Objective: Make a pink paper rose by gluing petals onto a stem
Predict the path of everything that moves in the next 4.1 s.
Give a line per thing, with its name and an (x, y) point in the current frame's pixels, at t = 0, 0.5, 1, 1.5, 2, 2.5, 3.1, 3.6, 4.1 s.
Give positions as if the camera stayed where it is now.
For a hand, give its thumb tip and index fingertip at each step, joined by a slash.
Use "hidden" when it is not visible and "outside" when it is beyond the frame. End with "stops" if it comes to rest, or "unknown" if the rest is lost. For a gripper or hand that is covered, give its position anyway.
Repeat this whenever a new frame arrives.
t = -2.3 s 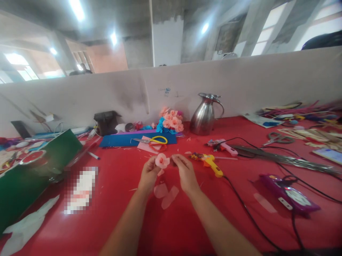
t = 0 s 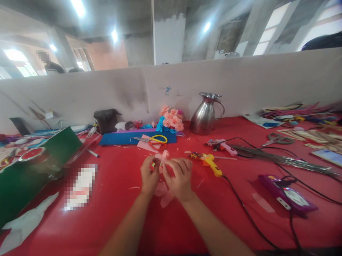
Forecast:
left hand: (159, 161)/(160, 161) (160, 160)/(158, 160) (162, 161)/(160, 160) (164, 163)/(163, 160) (166, 166)/(164, 161) (166, 163)/(167, 161) (163, 160)/(165, 162) (156, 157)/(158, 159) (157, 159)/(160, 161)
right hand: (166, 166)/(164, 162) (165, 167)/(163, 166) (168, 163)/(166, 161) (172, 158)/(170, 160) (169, 159)/(169, 163) (170, 158)/(169, 162) (171, 157)/(172, 163) (171, 161)/(170, 156) (169, 163)/(166, 161)

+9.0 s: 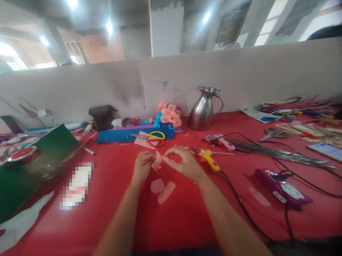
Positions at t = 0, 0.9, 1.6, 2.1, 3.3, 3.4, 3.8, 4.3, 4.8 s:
small pink paper rose on a stem: (159, 159) (160, 161) (162, 165) (161, 163) (158, 159) stops
left hand: (155, 158)/(158, 157) (155, 157)/(159, 157) (157, 163)/(161, 167) (157, 161)/(159, 163) (155, 160)/(157, 160) (155, 160)/(157, 160) (158, 162)/(161, 162) (159, 164)/(157, 166) (160, 166)/(159, 164)
right hand: (167, 159)/(166, 159) (167, 160)/(166, 161) (168, 165)/(166, 167) (166, 160)/(164, 160) (166, 158)/(165, 159) (166, 158)/(165, 159) (165, 158)/(164, 158) (165, 159)/(164, 161) (163, 164)/(163, 164)

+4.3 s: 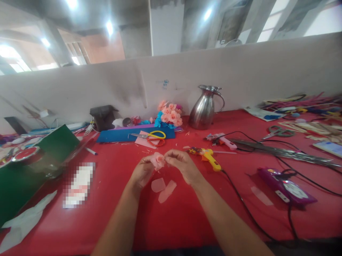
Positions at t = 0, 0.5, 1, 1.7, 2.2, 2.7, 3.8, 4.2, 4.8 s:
left hand: (160, 164)/(158, 166) (160, 165)/(159, 164) (162, 165)/(162, 164) (158, 156)/(158, 155) (157, 156)/(158, 155) (155, 156)/(157, 156) (161, 164)/(159, 163) (162, 168)/(162, 164) (160, 162)/(159, 161)
right hand: (166, 158)/(165, 161) (163, 163)/(164, 164) (166, 157)/(167, 161) (165, 156)/(166, 158) (165, 155)/(167, 157) (163, 159)/(161, 160) (166, 158)/(164, 160) (164, 163)/(163, 164) (169, 150)/(167, 155)

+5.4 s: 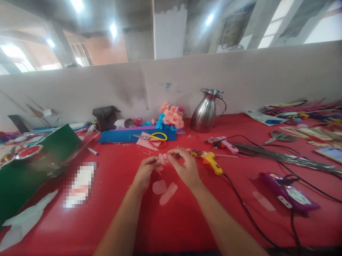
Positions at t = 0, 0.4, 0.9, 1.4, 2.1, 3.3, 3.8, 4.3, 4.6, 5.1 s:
right hand: (170, 155)/(169, 154) (171, 155)/(169, 156) (173, 154)/(171, 154) (168, 158)/(169, 163) (169, 160)/(169, 166) (168, 157)/(168, 161) (167, 159)/(167, 160) (166, 160)/(168, 160) (166, 162)/(165, 162) (168, 160)/(167, 165)

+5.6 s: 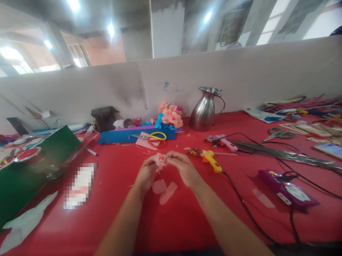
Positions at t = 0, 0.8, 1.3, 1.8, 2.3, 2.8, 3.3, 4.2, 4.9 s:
small pink paper rose on a stem: (160, 159) (162, 156) (161, 158) (160, 161) (163, 165) (166, 168) (164, 167) (162, 157) (163, 157)
left hand: (162, 164)/(160, 165) (161, 159)/(162, 158) (154, 161)/(159, 158) unknown
right hand: (167, 158)/(166, 162) (167, 157)/(167, 158) (166, 158)/(165, 159) (168, 161)/(164, 159) (169, 164)/(166, 165) (169, 165)/(169, 167) (168, 163)/(169, 165) (169, 157)/(169, 155) (169, 158)/(167, 161)

